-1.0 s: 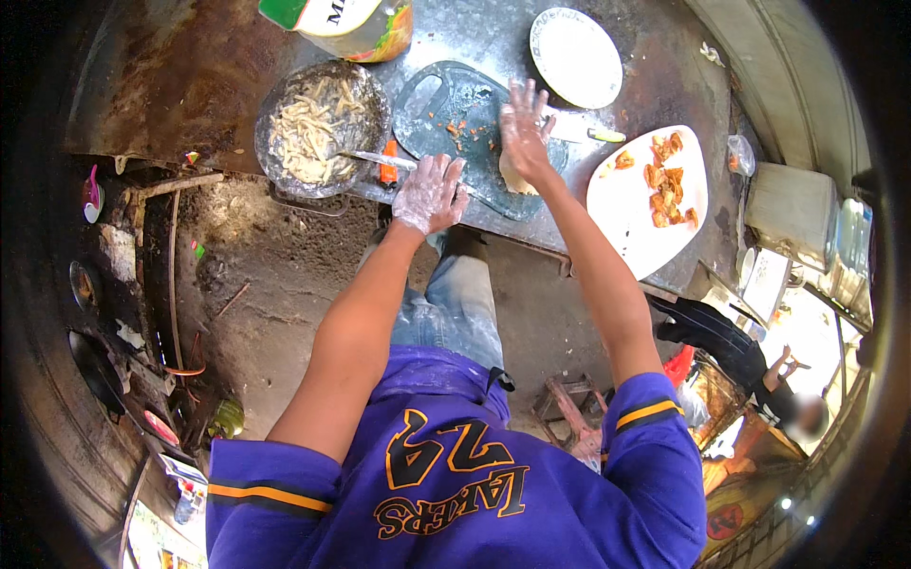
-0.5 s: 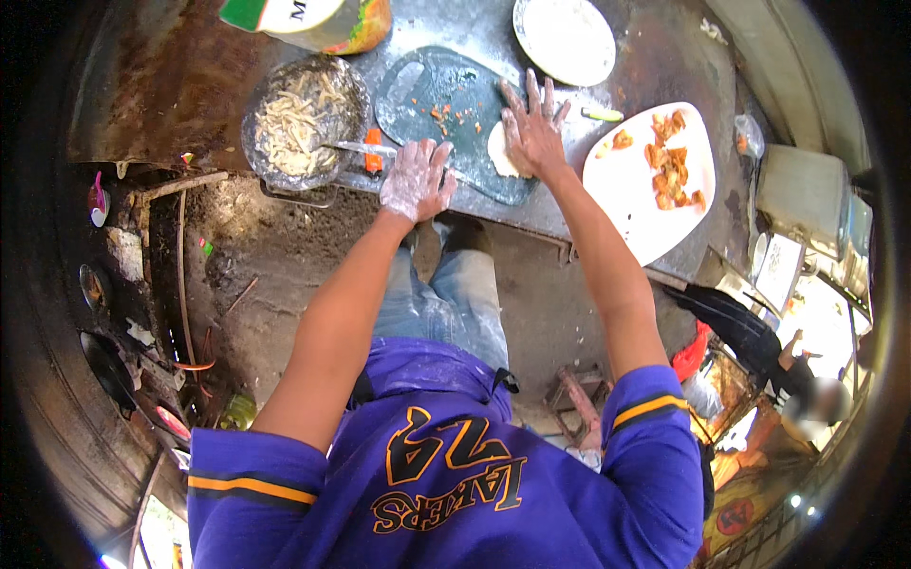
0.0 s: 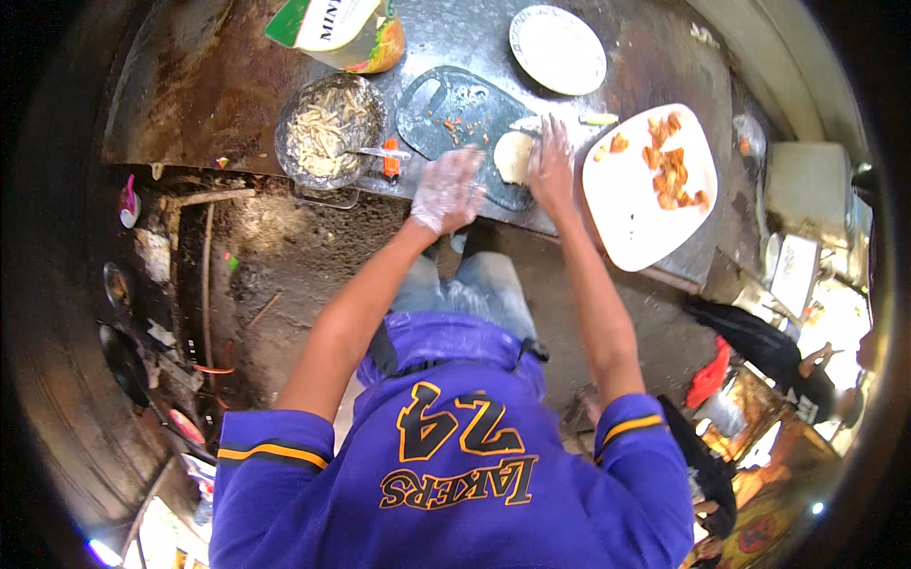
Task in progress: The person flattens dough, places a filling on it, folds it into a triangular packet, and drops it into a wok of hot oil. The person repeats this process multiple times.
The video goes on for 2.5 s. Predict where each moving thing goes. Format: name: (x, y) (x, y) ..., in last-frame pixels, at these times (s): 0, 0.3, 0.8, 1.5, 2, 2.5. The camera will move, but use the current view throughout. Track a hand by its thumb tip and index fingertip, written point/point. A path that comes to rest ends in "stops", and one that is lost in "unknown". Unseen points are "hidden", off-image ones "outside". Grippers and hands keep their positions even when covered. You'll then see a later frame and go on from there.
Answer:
white dough piece: (515, 156) (510, 153) (504, 158) (505, 175) (526, 155) (512, 181)
left hand: (482, 191)/(481, 154) (507, 224)/(506, 174) (480, 226)/(499, 175) (452, 215)/(454, 173) (473, 193)/(432, 155) (478, 188)/(433, 145)
right hand: (537, 150)/(548, 121) (521, 180)/(533, 149) (508, 204)/(511, 179) (489, 148)/(487, 122) (454, 149)/(441, 119) (467, 137)/(460, 103)

